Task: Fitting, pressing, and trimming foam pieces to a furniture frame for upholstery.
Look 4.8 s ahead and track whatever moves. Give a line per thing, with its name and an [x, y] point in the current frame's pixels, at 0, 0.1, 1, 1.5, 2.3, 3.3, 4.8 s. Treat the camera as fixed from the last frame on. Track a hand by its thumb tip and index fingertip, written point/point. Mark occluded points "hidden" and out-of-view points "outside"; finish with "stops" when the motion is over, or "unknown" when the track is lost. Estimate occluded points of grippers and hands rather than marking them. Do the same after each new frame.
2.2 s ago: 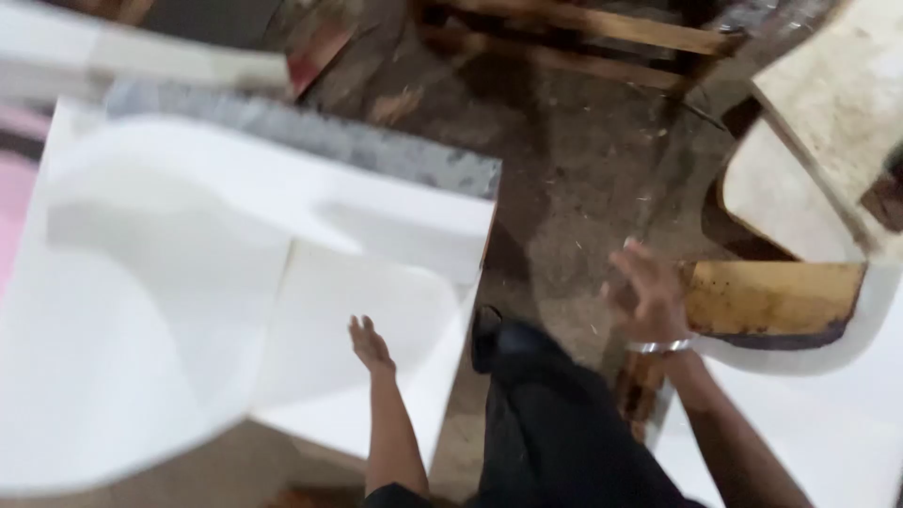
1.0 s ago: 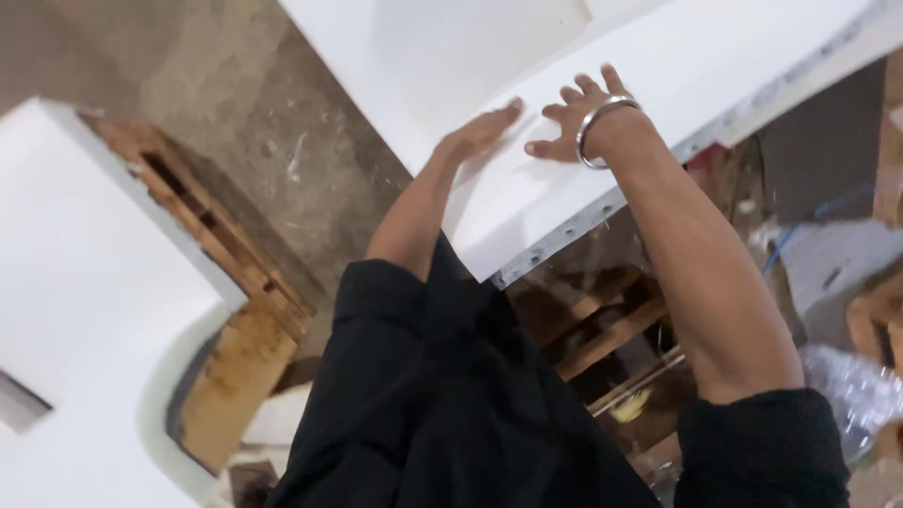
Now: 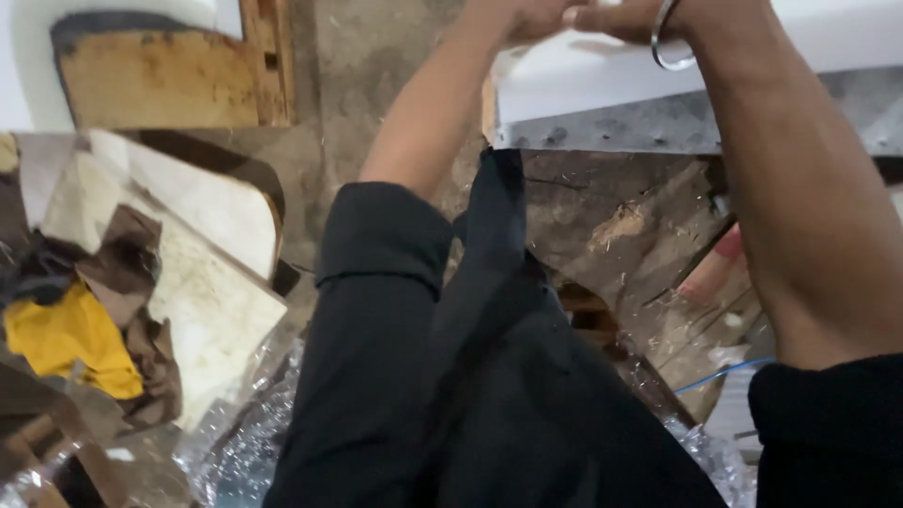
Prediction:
curved white foam sheet: [663, 68] [764, 38] [730, 61] [755, 58] [721, 114] [675, 98] [736, 84]
left hand: outside/[583, 22] [579, 4]/[576, 20] [584, 53]/outside [581, 85]/[603, 33] outside [888, 118]/outside [707, 127]/[718, 91]
right hand: [572, 23]/[618, 13] [548, 63]/[580, 27] [537, 131]/[601, 40] [565, 146]/[610, 50] outside [859, 127]/[898, 65] [667, 169]/[695, 114]

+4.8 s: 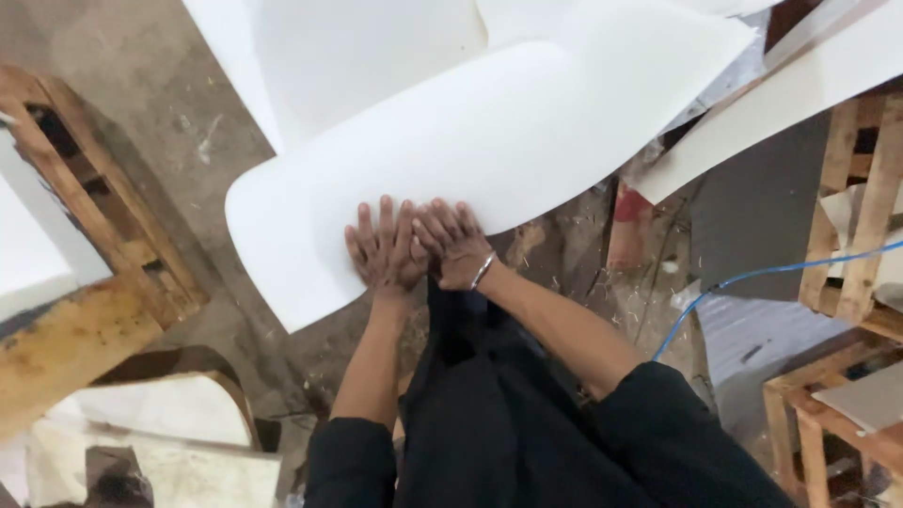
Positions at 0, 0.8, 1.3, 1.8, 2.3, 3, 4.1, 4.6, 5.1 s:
curved white foam sheet: [473, 148] [474, 141] [509, 123] [508, 130] [503, 106] [447, 131] [452, 122] [437, 106] [431, 138]
left hand: [416, 236]/[408, 207] outside [591, 18]/[591, 18] [601, 43]/[597, 46] [594, 33]/[593, 31] [534, 27]/[533, 34] [531, 55]/[529, 60] [517, 27]/[522, 18] [501, 35]/[506, 41]
right hand: [429, 260]/[417, 217] [591, 45]/[613, 17] [601, 50]/[611, 26] [601, 74]/[613, 69] [623, 51]/[636, 39] [513, 58]/[539, 45] [507, 48]/[530, 67] [511, 49]/[536, 32] [471, 48]/[493, 24]

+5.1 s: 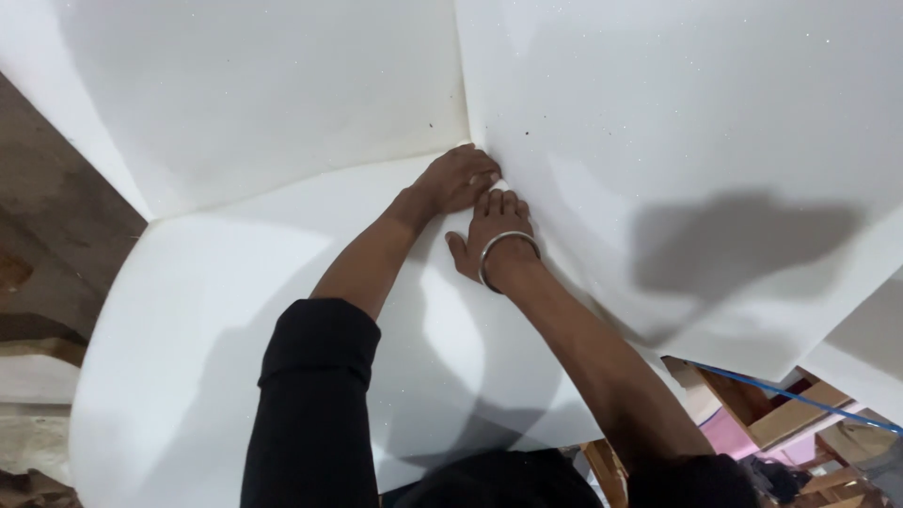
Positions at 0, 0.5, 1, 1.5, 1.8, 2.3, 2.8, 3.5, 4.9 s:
curved white foam sheet: [381, 332] [392, 315] [392, 302] [382, 308] [387, 311] [403, 300] [387, 303] [375, 329] outside
left hand: [494, 175]/[498, 175] [478, 186]/[491, 175] [483, 195]/[486, 194] [457, 176]/[483, 152] [475, 170]/[482, 158] [479, 181]/[479, 180] [469, 177]/[473, 173] [461, 173]/[474, 162] outside
right hand: [455, 235]/[490, 189] [455, 231]/[492, 185] [444, 231]/[473, 229] [440, 219]/[487, 192] [438, 214]/[475, 173] [425, 207]/[464, 187] [425, 201]/[462, 169] [433, 208]/[473, 177] unknown

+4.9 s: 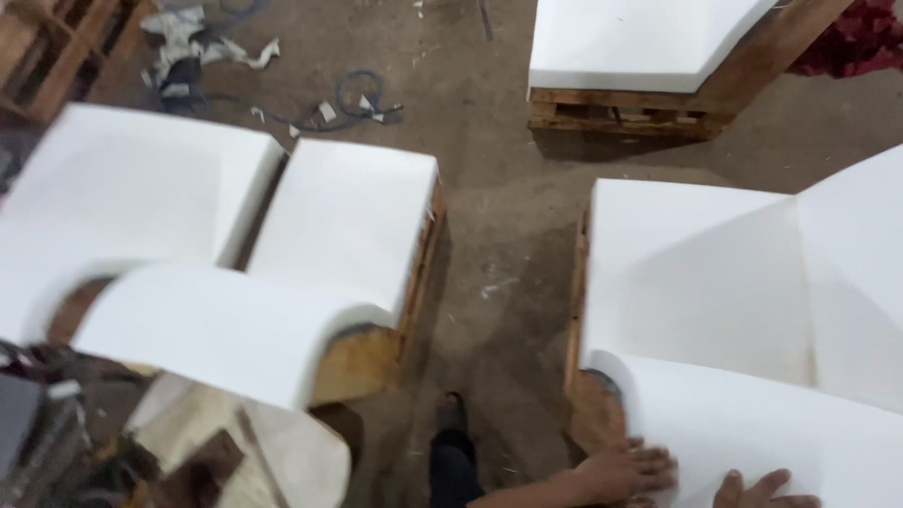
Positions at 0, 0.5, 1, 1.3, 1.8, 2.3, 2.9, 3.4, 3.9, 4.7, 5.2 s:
curved white foam sheet: [776, 444] [811, 348] [811, 348] [811, 348] [811, 348] [811, 348] [811, 348] [811, 348] outside outside outside
long metal cutting blade: [485, 17] [485, 17] [485, 17] [485, 17] [496, 54] [485, 39] [582, 93] [556, 390] outside outside outside
left hand: [650, 495]/[669, 470] [369, 304]/[356, 299] unknown

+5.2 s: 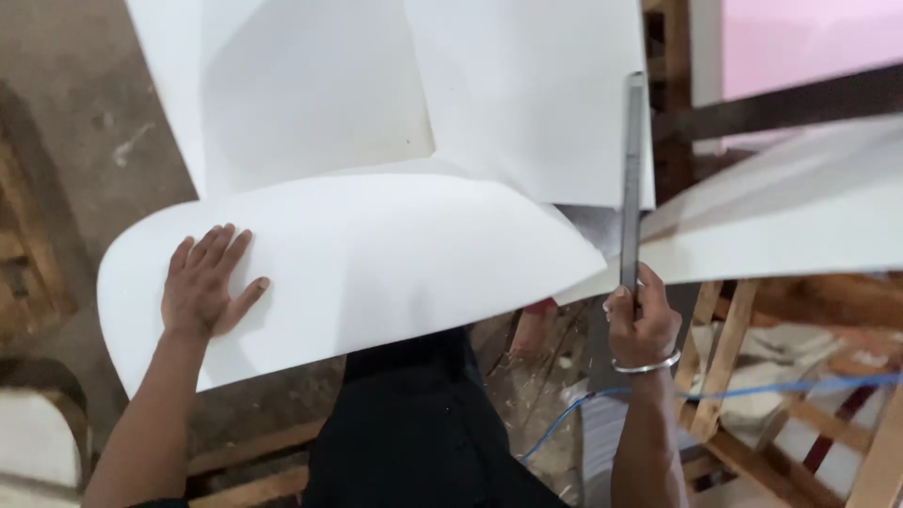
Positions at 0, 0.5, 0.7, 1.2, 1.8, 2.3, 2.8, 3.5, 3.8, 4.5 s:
curved white foam sheet: [346, 268] [299, 161] [279, 117] [273, 125] [278, 134] stops
long metal cutting blade: [632, 183] [423, 39] [378, 31] [386, 61] [394, 92] [401, 99] stops
left hand: [264, 279]/[243, 232] [256, 225]/[248, 224] [373, 171]/[373, 167] [423, 148]/[429, 157] [429, 154]/[429, 166] [431, 152]/[427, 165] [429, 152]/[428, 165] [427, 152]/[431, 163] stops
right hand: [622, 283]/[630, 261] [506, 146]/[506, 134] [465, 135]/[464, 127] [448, 120]/[452, 118] [450, 142]/[455, 139] [456, 145]/[460, 142] [454, 143]/[457, 141] [456, 140]/[459, 141] [459, 142]/[463, 144] [458, 148]/[462, 150]

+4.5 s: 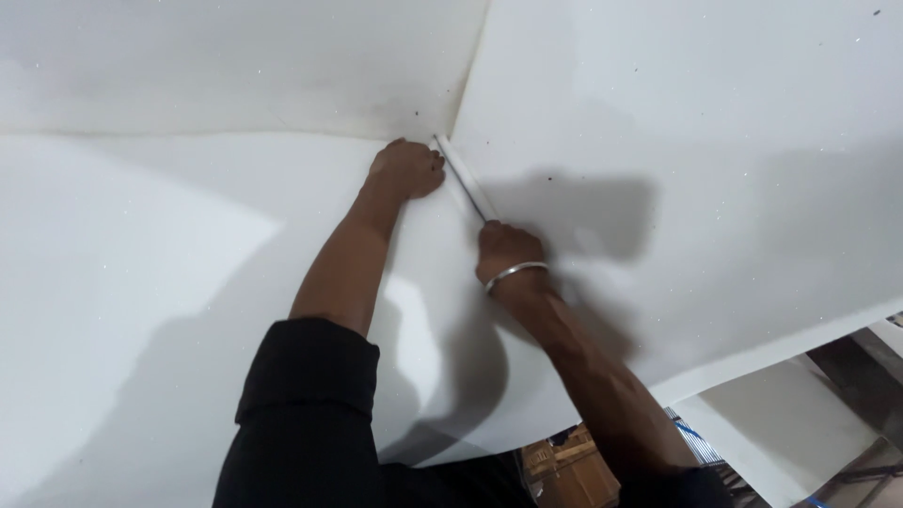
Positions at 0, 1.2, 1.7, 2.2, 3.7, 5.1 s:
curved white foam sheet: [254, 303] [272, 300] [281, 299] [280, 306] [289, 322] [287, 306]
long metal cutting blade: [464, 185] [474, 197] [488, 219] [473, 195] [479, 206] [492, 220]
left hand: [436, 170]/[437, 167] [436, 151]/[424, 150] [436, 148]/[425, 149] [423, 147]/[422, 145] [428, 157]/[425, 157] [496, 242]/[472, 202]
right hand: [497, 251]/[498, 245] [516, 279]/[517, 256] [535, 308]/[533, 280] [517, 280]/[516, 250] [519, 270]/[518, 262] [520, 266]/[523, 258]

